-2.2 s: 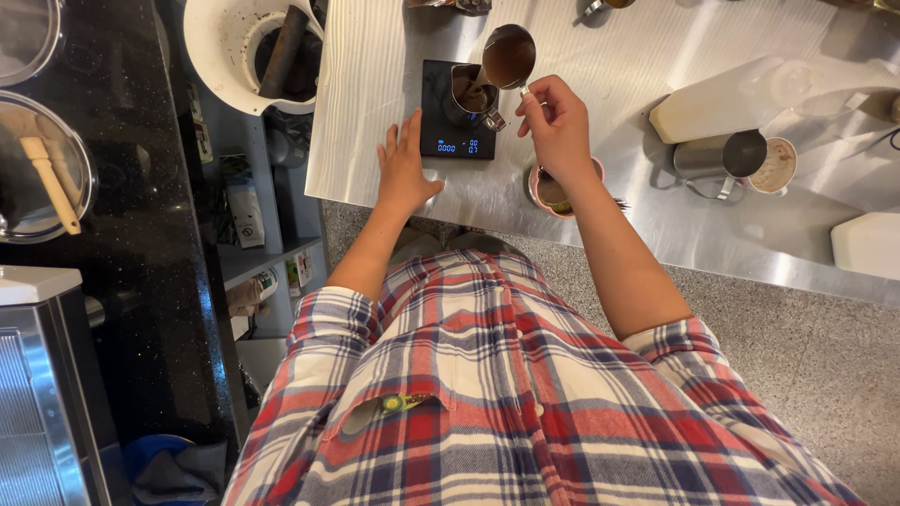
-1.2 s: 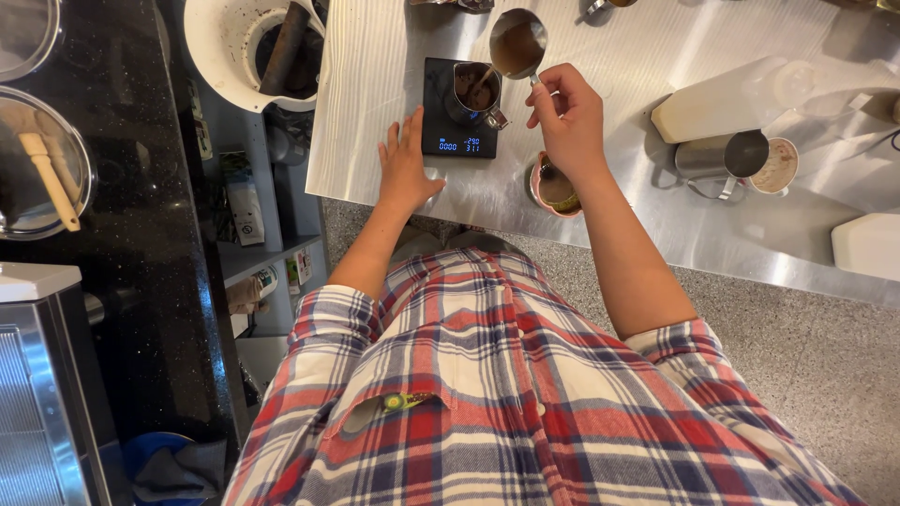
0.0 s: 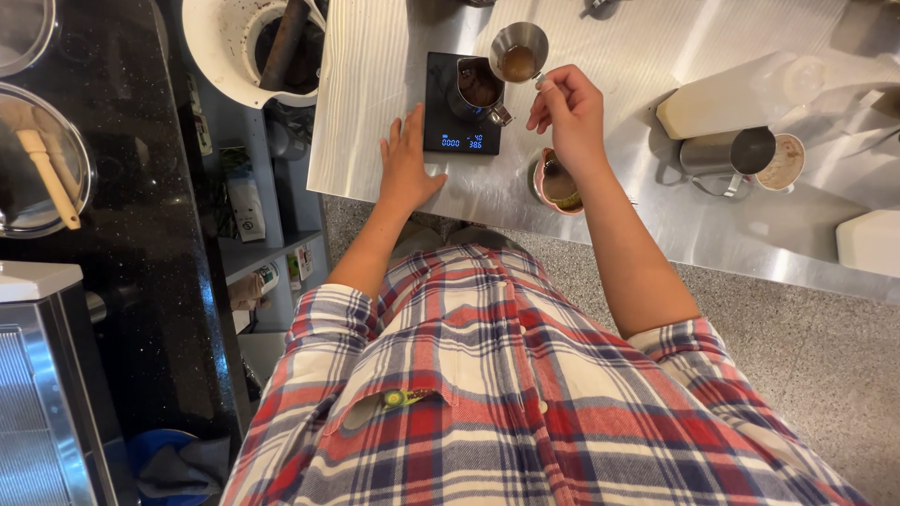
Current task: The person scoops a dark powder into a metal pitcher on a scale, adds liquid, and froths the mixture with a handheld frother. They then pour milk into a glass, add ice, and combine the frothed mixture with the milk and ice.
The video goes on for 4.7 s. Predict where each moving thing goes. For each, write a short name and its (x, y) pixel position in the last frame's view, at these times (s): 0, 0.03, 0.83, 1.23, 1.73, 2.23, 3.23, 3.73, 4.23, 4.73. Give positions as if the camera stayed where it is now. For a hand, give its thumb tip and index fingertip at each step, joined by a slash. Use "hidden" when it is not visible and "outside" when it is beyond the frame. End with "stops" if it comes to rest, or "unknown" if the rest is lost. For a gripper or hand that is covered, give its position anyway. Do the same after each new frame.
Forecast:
small steel measuring cup: (519, 53) (521, 51) (508, 60) (558, 40) (521, 55) (552, 38) (535, 48) (648, 86) (605, 104) (610, 77)
translucent squeeze bottle of pale liquid: (735, 96) (735, 96) (735, 96) (735, 96) (735, 96) (735, 96) (735, 96) (735, 96) (735, 96) (768, 33)
left hand: (443, 181)/(417, 105) (443, 180)/(416, 104) (448, 169)/(413, 105) (462, 185)/(452, 145) (487, 204)/(482, 146) (487, 206)/(489, 161) (492, 205)/(494, 151) (508, 207)/(509, 151) (587, 165)/(589, 134) (778, 77)/outside
right hand: (544, 83)/(543, 90) (547, 81)/(545, 90) (528, 97)/(531, 97) (583, 79)/(574, 89) (538, 93)/(541, 96) (573, 72)/(565, 82) (556, 80)/(551, 91) (685, 107)/(676, 118) (626, 128)/(620, 132) (683, 125)/(675, 116)

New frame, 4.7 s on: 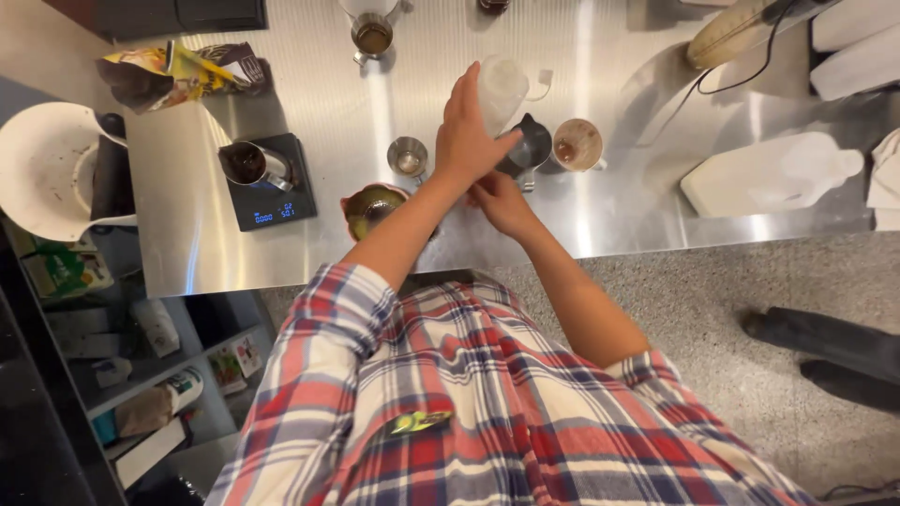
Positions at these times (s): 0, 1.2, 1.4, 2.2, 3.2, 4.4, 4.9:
steel pitcher with dark mixture: (249, 163) (249, 163) (249, 163) (249, 163) (249, 163) (249, 163) (281, 159)
translucent squeeze bottle of pale liquid: (498, 96) (307, 81) (306, 81) (322, 79) (330, 83) (354, 87) (404, 91)
left hand: (515, 132)/(473, 64) (205, 165)/(184, 138) (212, 159)/(199, 140) (203, 158)/(190, 158) (202, 157)/(188, 156) (247, 202)/(256, 191) (313, 186)/(330, 193)
right hand: (468, 184)/(461, 175) (284, 78)/(248, 73) (267, 85)/(233, 75) (275, 84)/(248, 75) (274, 85)/(244, 79) (308, 140)/(279, 75) (356, 136)/(380, 70)

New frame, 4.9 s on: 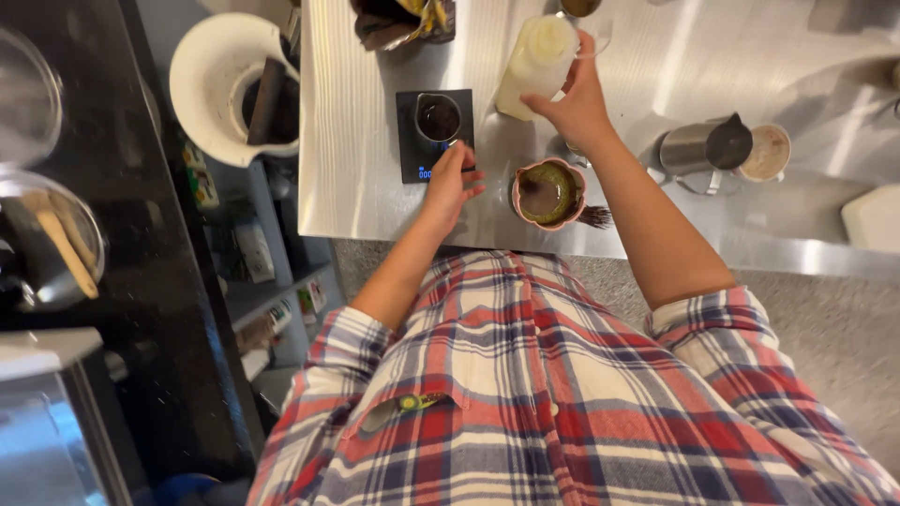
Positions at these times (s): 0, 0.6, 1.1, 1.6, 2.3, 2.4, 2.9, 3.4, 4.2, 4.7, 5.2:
steel pitcher with dark mixture: (437, 118) (736, 106) outside outside outside outside outside outside outside outside outside
translucent squeeze bottle of pale liquid: (536, 67) outside stops
left hand: (460, 150)/(473, 159) (557, 170)/(559, 203) outside/(884, 123) outside outside outside outside outside outside outside outside
right hand: (523, 100)/(565, 33) (763, 94)/(768, 106) outside outside outside outside outside outside outside outside outside

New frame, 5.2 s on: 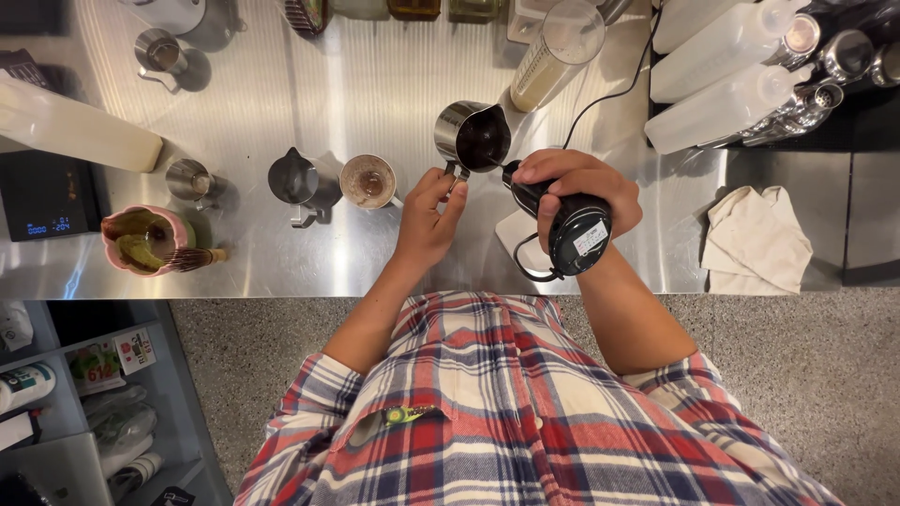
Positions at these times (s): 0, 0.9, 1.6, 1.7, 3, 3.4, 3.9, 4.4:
steel pitcher with dark mixture: (474, 135) (476, 130) (474, 147) (472, 148) (456, 134) stops
black corded handheld frother: (565, 222) (564, 236) (550, 207) (549, 203) (538, 195) (536, 194) (534, 192) (533, 186)
left hand: (464, 187)/(460, 196) (465, 185)/(459, 191) (462, 193)/(461, 203) (458, 193)/(459, 205) (443, 185)/(449, 201) stops
right hand: (546, 184)/(555, 178) (545, 201)/(559, 194) (530, 172)/(543, 169) (529, 165)/(541, 164) (516, 163)/(527, 155) (511, 162)/(524, 151) (509, 160)/(522, 151) (510, 156)/(528, 122)

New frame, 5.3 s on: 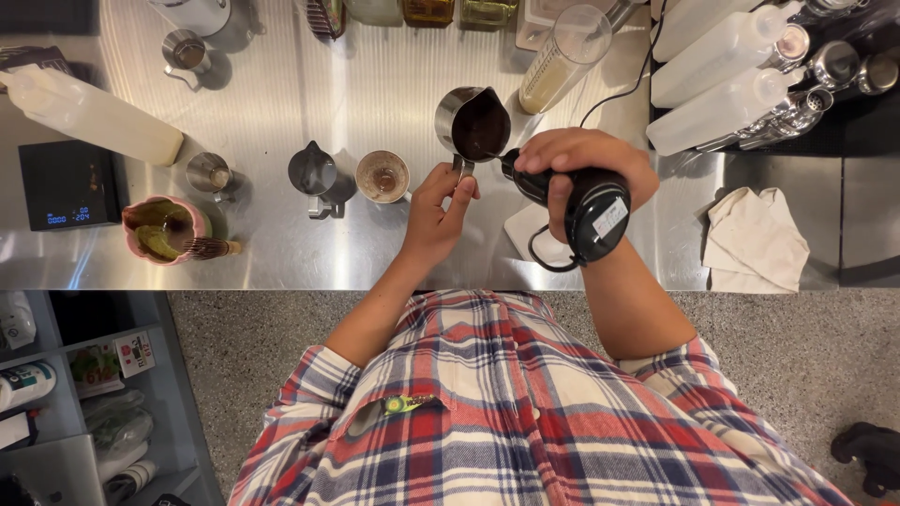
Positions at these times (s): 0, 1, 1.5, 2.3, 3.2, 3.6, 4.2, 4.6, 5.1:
steel pitcher with dark mixture: (475, 124) (483, 119) (481, 118) (493, 139) (475, 123) (483, 122) (473, 141) (475, 148) (477, 122)
black corded handheld frother: (577, 202) (581, 223) (580, 222) (583, 189) (610, 183) (563, 230) (557, 229) (562, 219) (574, 228)
left hand: (471, 182)/(475, 194) (477, 181)/(480, 192) (477, 180)/(480, 191) (477, 186)/(476, 204) (456, 170)/(447, 174) (464, 172)/(456, 179) (458, 188)/(453, 197) (459, 190)/(457, 199) (459, 174)/(453, 179)
right hand: (555, 168)/(561, 155) (555, 188)/(560, 180) (554, 187)/(559, 179) (561, 154)/(569, 143) (596, 152)/(603, 139) (546, 196)/(551, 191) (530, 196)/(533, 196) (532, 183)/(535, 181) (554, 198)/(559, 187)

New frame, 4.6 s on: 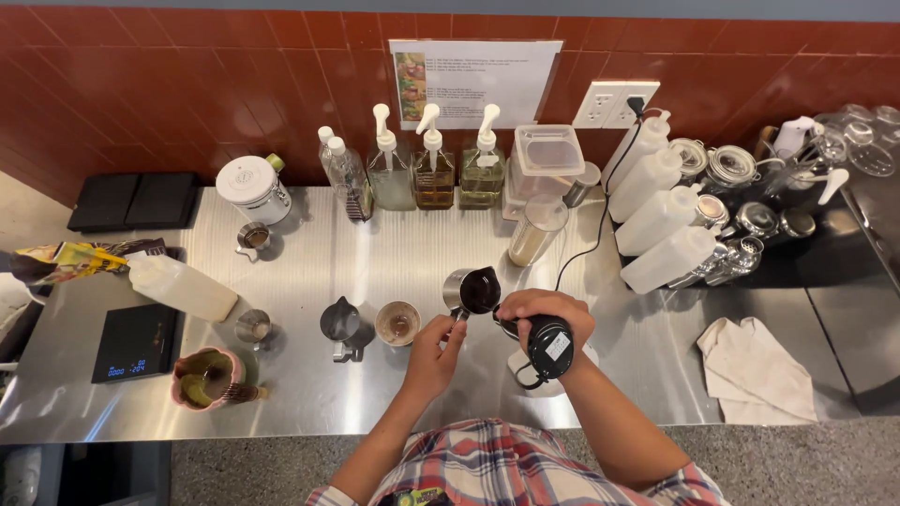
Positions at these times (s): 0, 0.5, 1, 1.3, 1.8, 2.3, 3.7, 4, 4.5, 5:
steel pitcher with dark mixture: (474, 291) (473, 271) (476, 270) (472, 264) (465, 257) (465, 267) (469, 280) (471, 280) (481, 288) (486, 294)
black corded handheld frother: (541, 337) (548, 341) (540, 355) (534, 359) (529, 358) (539, 330) (549, 314) (550, 314) (571, 285) (575, 275)
left hand: (462, 325)/(461, 333) (461, 311)/(457, 315) (464, 312)/(460, 315) (463, 308)/(463, 309) (457, 302)/(464, 300) (457, 309)/(462, 315) (464, 319)/(466, 327) (465, 320)/(466, 328) (475, 319)/(472, 332) (482, 320)/(475, 331)
right hand: (515, 310)/(517, 309) (529, 318)/(533, 311) (515, 333)/(521, 328) (508, 335)/(514, 331) (500, 334)/(507, 329) (516, 310)/(520, 299) (529, 290)/(533, 285) (531, 288)/(534, 284) (558, 271)/(569, 251) (571, 258)/(579, 245)

